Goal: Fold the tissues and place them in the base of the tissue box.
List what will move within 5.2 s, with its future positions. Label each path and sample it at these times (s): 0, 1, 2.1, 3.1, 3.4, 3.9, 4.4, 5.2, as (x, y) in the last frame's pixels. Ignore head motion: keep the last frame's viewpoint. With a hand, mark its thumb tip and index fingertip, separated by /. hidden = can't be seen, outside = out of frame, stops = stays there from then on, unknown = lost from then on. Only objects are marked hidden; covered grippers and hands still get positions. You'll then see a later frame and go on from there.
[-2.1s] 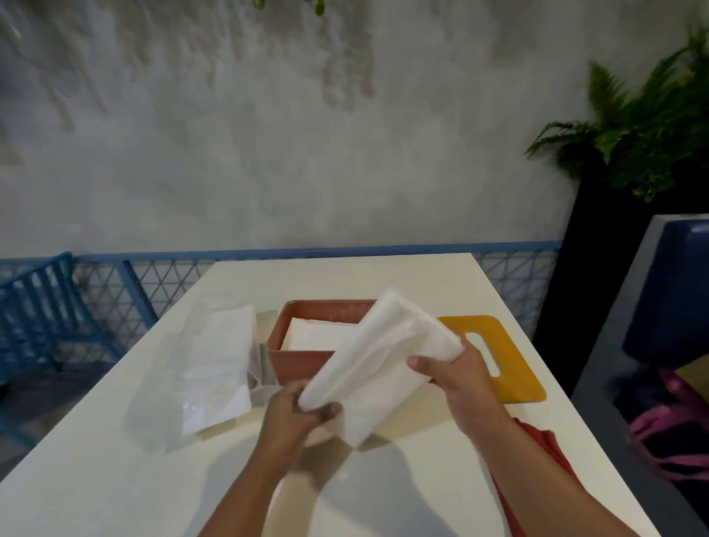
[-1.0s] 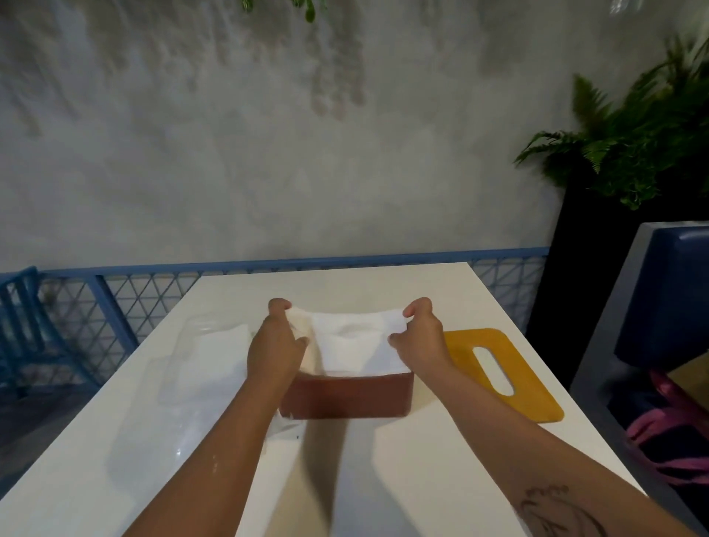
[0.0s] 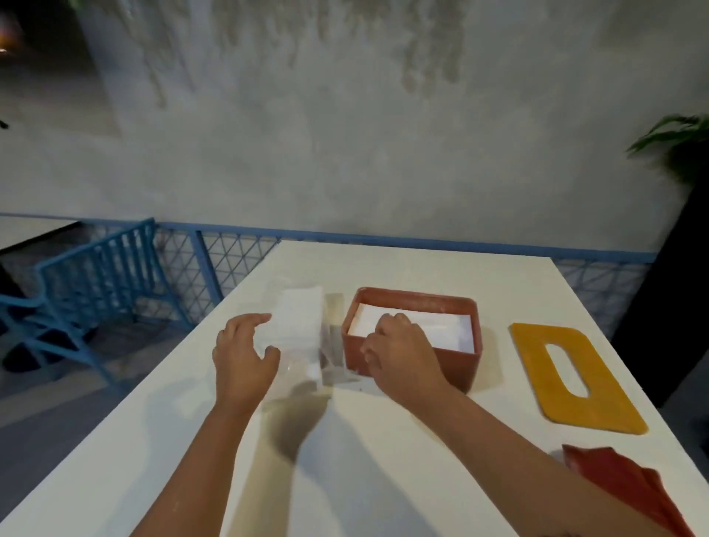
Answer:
white folded tissue stack: hidden (294, 318) (286, 358) (444, 415) (443, 408) (442, 406) (451, 356) (451, 368)
clear plastic tissue pack: (295, 332) (295, 316) (303, 328) (287, 332) stops
left hand: (270, 350)/(268, 317) (263, 337)/(270, 340) (290, 373)/(262, 318) (425, 422)/(391, 374) (413, 405)/(391, 372) (417, 402)/(403, 362) (456, 346)/(418, 309) (404, 373)/(388, 355)
right hand: (371, 356)/(370, 356) (292, 366)/(293, 349) (297, 378)/(289, 371) (487, 440)/(499, 401) (493, 430)/(494, 408) (478, 411)/(477, 381) (460, 346)/(460, 329) (507, 379)/(520, 351)

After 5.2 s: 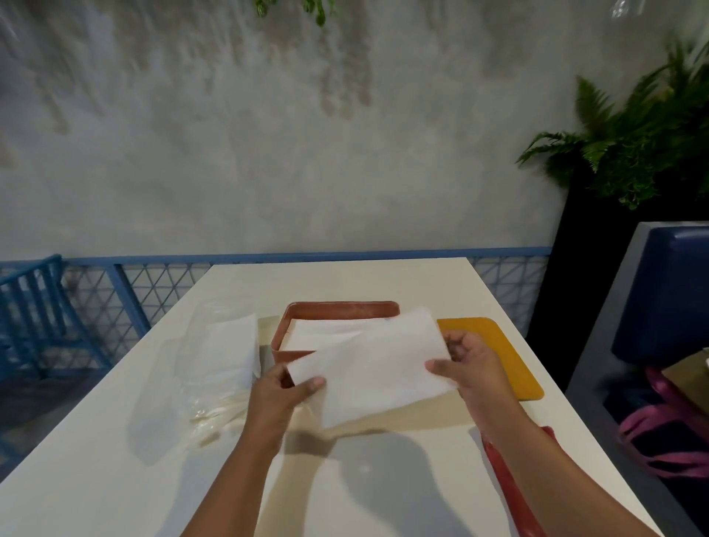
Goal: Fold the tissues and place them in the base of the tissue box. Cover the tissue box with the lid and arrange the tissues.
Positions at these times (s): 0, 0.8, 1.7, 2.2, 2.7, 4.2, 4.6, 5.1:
white folded tissue stack: (374, 368) (341, 317) (329, 326) stops
yellow slotted tissue box lid: (498, 354) (498, 354) (488, 355) (487, 330) (358, 312) (344, 328) (344, 330) (346, 334)
left hand: (330, 379)/(316, 364) (301, 305)/(288, 275) (283, 316)/(289, 305) (284, 320)/(293, 309) (268, 289)/(290, 295) (322, 323)/(298, 296) stops
right hand: (422, 368)/(430, 341) (382, 306)/(398, 283) (456, 356)/(460, 353) (455, 325)/(459, 333) (327, 337)/(324, 310) (339, 310)/(336, 317) (343, 320)/(343, 321) (330, 331)/(331, 331)

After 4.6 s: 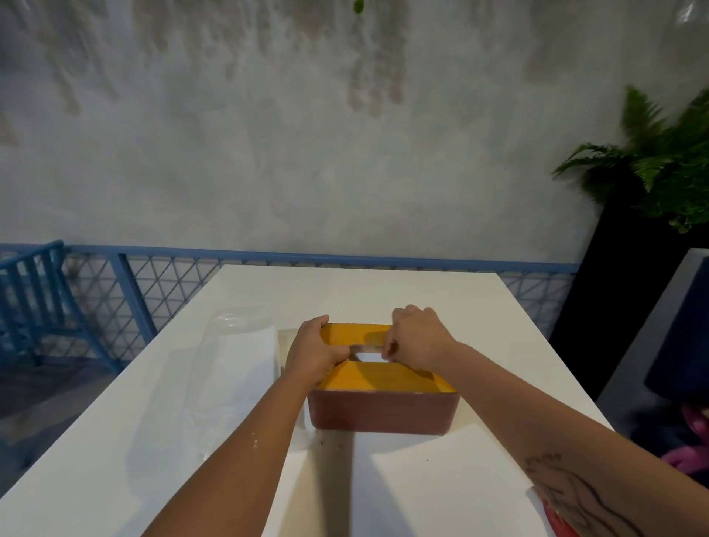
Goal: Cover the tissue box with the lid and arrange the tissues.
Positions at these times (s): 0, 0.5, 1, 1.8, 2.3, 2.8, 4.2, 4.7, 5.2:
white folded tissue stack: (369, 357) (369, 357) (369, 357) (361, 356) (370, 357) (383, 354) (381, 347) stops
clear plastic tissue pack: (234, 373) (234, 373) (234, 373) (234, 373) (234, 373) (234, 373) (234, 373) (234, 373) (225, 388)
left hand: (352, 349)/(326, 314) (354, 347)/(328, 312) (353, 346)/(328, 312) (355, 346)/(328, 312) (358, 347)/(327, 311) (350, 347)/(328, 313) (340, 331)/(323, 310) (256, 330)/(250, 305) (189, 374)/(204, 374)
right hand: (379, 347)/(377, 347) (363, 359)/(362, 357) (366, 356)/(363, 355) (372, 358)/(369, 363) (373, 355)/(376, 355) (378, 337)/(381, 340) (463, 341)/(461, 332) (367, 373)/(375, 353) (235, 375)/(258, 339)

